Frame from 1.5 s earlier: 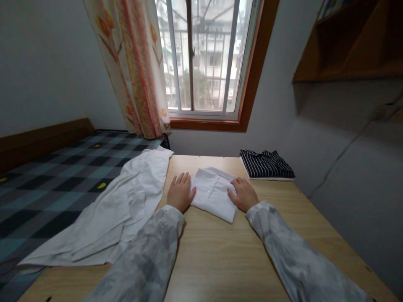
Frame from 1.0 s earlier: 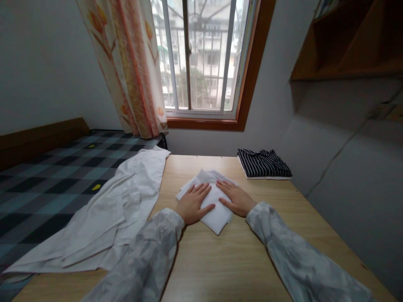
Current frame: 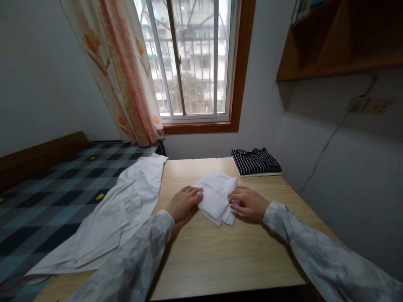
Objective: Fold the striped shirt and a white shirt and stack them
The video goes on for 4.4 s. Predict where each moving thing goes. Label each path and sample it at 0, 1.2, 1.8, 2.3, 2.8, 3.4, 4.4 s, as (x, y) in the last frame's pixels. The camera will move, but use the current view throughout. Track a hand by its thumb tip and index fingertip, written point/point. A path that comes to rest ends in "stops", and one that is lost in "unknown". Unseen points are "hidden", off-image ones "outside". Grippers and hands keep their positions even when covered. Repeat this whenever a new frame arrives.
folded white shirt: (217, 198) (232, 184) (248, 169) (253, 159) (255, 156) (258, 160) (258, 160)
right hand: (234, 206)/(228, 203) (243, 165)/(243, 169) (258, 158)/(258, 155) (265, 159)/(266, 154) (268, 159)/(271, 153) (261, 175)/(262, 163) (246, 195)/(244, 186)

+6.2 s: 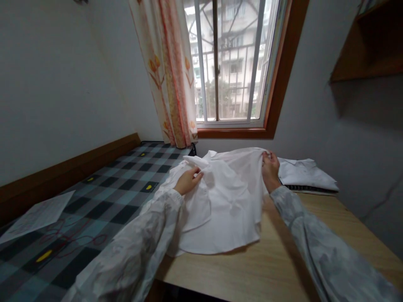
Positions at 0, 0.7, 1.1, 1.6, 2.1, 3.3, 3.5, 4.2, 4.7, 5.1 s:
white button-up shirt: (224, 201) (241, 215) (242, 221) (260, 233) (255, 228) (257, 234) (250, 233) (250, 233) (245, 230) (247, 230)
left hand: (201, 173)/(199, 176) (212, 188)/(208, 183) (209, 191)/(208, 189) (236, 197)/(223, 196) (241, 186)/(237, 184) (237, 184)/(241, 182) (237, 181)/(240, 182) (241, 179)/(239, 178) (240, 183)/(242, 182) (237, 180)/(239, 182)
right hand: (263, 153)/(262, 155) (272, 185)/(275, 179) (281, 184)/(281, 186) (292, 197)/(297, 198) (264, 185)/(264, 183) (245, 174)/(249, 176) (243, 181)/(243, 182) (245, 177)/(244, 177) (244, 181)/(243, 181) (244, 181)/(243, 181)

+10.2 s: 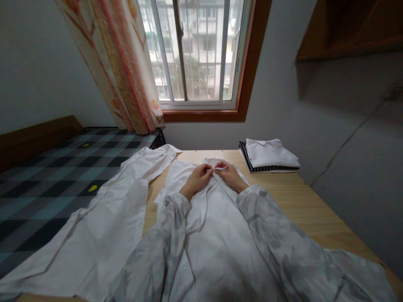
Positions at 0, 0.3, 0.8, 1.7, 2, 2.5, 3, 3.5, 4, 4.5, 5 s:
white button-up shirt: (217, 227) (217, 228) (216, 228) (217, 231) (217, 231) (216, 231) (217, 231) (219, 232) (221, 235) (215, 232) (215, 227)
left hand: (214, 171)/(214, 172) (214, 170)/(213, 172) (213, 170)/(212, 170) (214, 171)/(212, 171) (215, 172)/(213, 172) (215, 170)/(213, 171) (215, 170)/(212, 170) (211, 172)/(208, 165) (212, 188)/(208, 188) (207, 178)/(207, 182) (209, 181)/(209, 182)
right hand: (214, 170)/(216, 169) (215, 169)/(216, 168) (215, 171)/(216, 169) (214, 173)/(214, 172) (214, 173)/(215, 174) (215, 172)/(215, 174) (216, 169)/(217, 167) (228, 187)/(229, 177) (226, 175)/(226, 178) (212, 176)/(213, 178) (214, 177)/(214, 179)

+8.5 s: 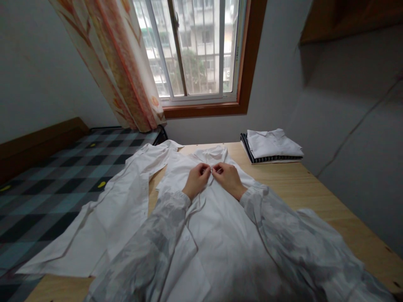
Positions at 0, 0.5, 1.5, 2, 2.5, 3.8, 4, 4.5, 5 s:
white button-up shirt: (215, 219) (216, 219) (216, 220) (216, 220) (216, 220) (217, 204) (215, 203) (214, 204) (212, 204)
right hand: (212, 170)/(212, 172) (212, 171)/(211, 173) (212, 168)/(212, 170) (213, 169)/(213, 169) (225, 191)/(219, 177) (223, 164)/(221, 162) (220, 164)/(220, 165) (217, 149)/(217, 153) (211, 165)/(211, 165)

